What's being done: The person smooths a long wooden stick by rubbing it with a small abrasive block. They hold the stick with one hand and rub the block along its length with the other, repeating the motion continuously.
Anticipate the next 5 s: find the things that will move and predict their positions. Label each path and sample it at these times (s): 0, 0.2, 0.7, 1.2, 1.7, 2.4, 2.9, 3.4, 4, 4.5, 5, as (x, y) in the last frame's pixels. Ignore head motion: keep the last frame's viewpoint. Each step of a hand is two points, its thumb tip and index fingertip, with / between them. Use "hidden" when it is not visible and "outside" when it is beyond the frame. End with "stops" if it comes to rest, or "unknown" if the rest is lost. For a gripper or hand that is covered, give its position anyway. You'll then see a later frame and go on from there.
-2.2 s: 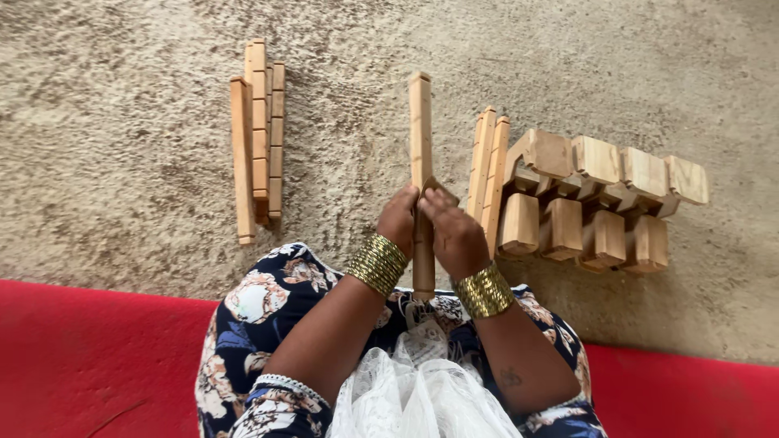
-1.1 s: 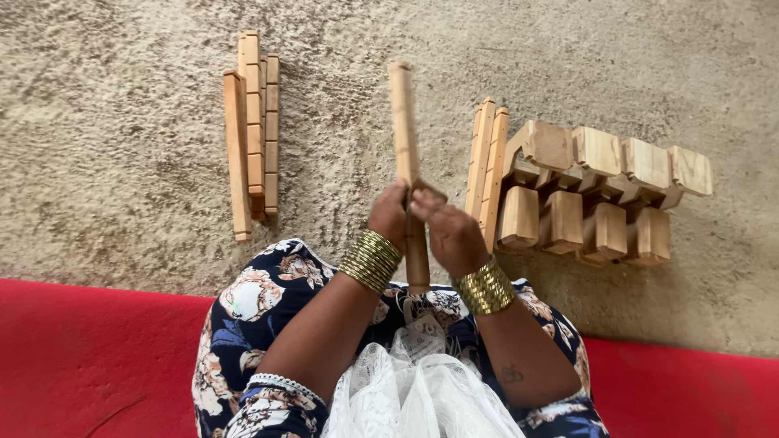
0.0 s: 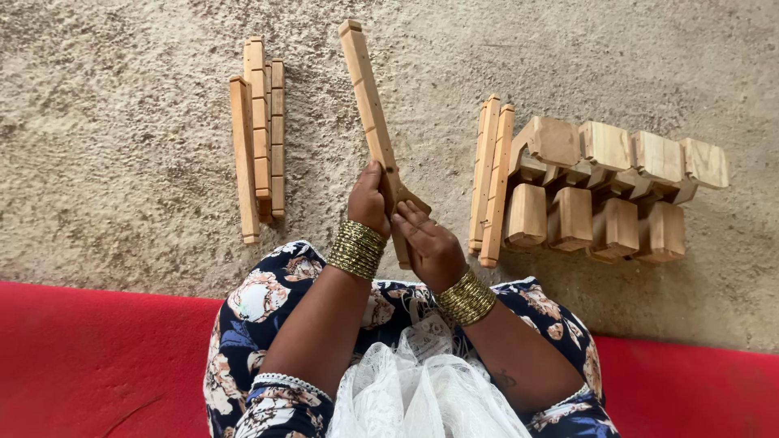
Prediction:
long grooved wooden stick: (380, 148) (397, 156) (427, 178) (452, 201) (408, 177) (409, 176) (424, 178) (408, 171) (363, 161) (372, 158) (385, 161)
small brown abrasive block: (413, 204) (420, 202) (446, 186) (466, 163) (418, 204) (414, 196) (435, 183) (422, 198) (404, 228) (407, 216) (408, 207)
left hand: (371, 163)/(387, 168) (387, 168)/(405, 179) (419, 187)/(434, 192) (442, 203)/(455, 216) (392, 181)/(417, 192) (400, 183)/(420, 190) (412, 180)/(429, 194) (402, 169)/(433, 181) (352, 162)/(384, 157) (365, 165)/(387, 163) (380, 171)/(398, 166)
right hand: (408, 231)/(398, 218) (409, 226)/(401, 218) (433, 194)/(422, 185) (466, 181)/(453, 169) (424, 227)/(407, 220) (416, 222)/(403, 212) (439, 191)/(424, 181) (420, 210)/(406, 204) (424, 248)/(399, 234) (424, 228)/(402, 222) (423, 221)/(407, 216)

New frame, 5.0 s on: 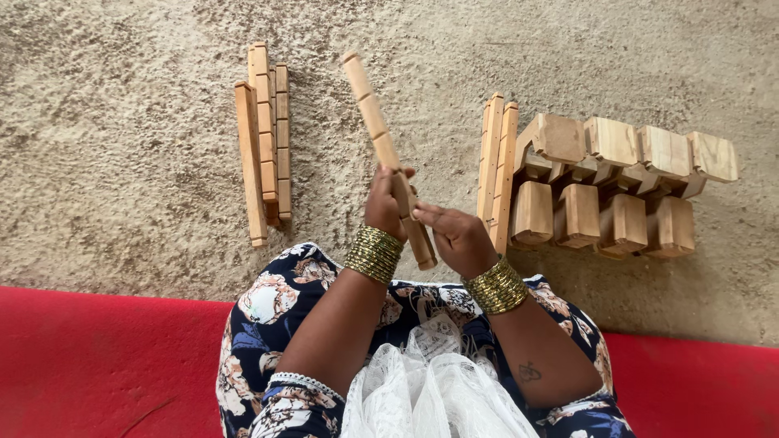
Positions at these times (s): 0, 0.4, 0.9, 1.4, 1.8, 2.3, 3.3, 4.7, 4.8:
long grooved wooden stick: (389, 162) (374, 151) (409, 154) (369, 143) (399, 151) (392, 151) (403, 162) (393, 160) (406, 168)
small brown abrasive block: (414, 207) (418, 232) (422, 209) (413, 214) (418, 196) (414, 195) (417, 190) (415, 196) (418, 185)
left hand: (385, 171)/(403, 167) (368, 162)/(374, 146) (407, 173)/(404, 154) (368, 161)/(365, 144) (392, 169)/(396, 151) (386, 168)/(388, 153) (396, 175)/(398, 160) (385, 172)/(388, 154) (401, 174)/(409, 160)
right hand: (428, 221)/(412, 216) (438, 246)/(418, 241) (438, 224)/(424, 208) (429, 230)/(416, 221) (425, 217)/(417, 209) (415, 209)/(411, 199) (416, 205)/(413, 198) (416, 215)/(413, 197) (413, 202)/(414, 187)

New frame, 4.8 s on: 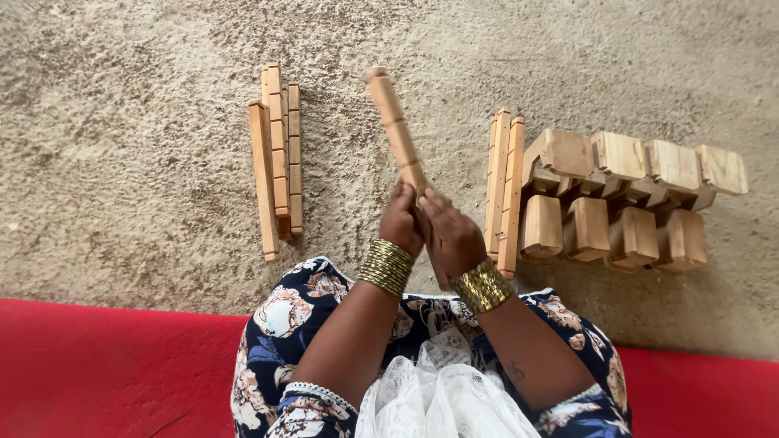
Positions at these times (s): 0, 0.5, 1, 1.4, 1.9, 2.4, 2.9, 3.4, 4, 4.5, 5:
long grooved wooden stick: (414, 181) (431, 178) (442, 181) (448, 187) (437, 183) (453, 191) (437, 188) (442, 191) (438, 187) (424, 184) (424, 183)
small brown abrasive block: (426, 198) (438, 203) (445, 171) (450, 164) (443, 165) (457, 144) (447, 175) (455, 170) (446, 177) (439, 216) (441, 224)
left hand: (409, 188)/(417, 173) (421, 179)/(434, 180) (436, 188)/(443, 169) (440, 187)/(453, 180) (426, 187)/(437, 175) (444, 191)/(456, 181) (427, 188)/(437, 174) (433, 191)/(445, 179) (428, 187)/(442, 175) (412, 180)/(426, 170) (411, 181)/(426, 177)
right hand: (421, 215)/(423, 201) (440, 228)/(435, 216) (446, 192)/(439, 182) (457, 161)/(449, 145) (444, 178)/(441, 167) (466, 149)/(456, 132) (445, 199)/(436, 184) (449, 192)/(440, 176) (452, 198)/(443, 180) (446, 236)/(439, 223) (444, 241)/(436, 230)

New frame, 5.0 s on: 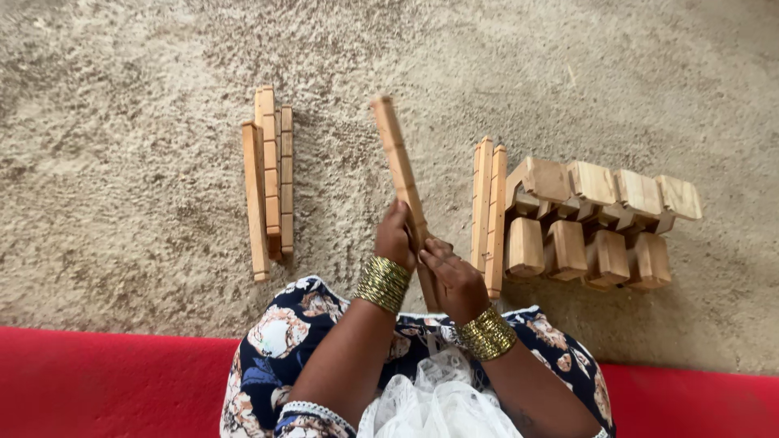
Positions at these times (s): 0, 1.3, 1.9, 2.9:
long grooved wooden stick: (410, 204) (391, 202) (379, 198) (363, 197)
left hand: (397, 203)/(411, 199) (384, 202)/(382, 190) (378, 200)/(378, 192) (355, 198)/(362, 195)
right hand: (430, 262)/(423, 251) (415, 253)/(408, 241) (415, 253)/(409, 243) (424, 272)/(409, 265)

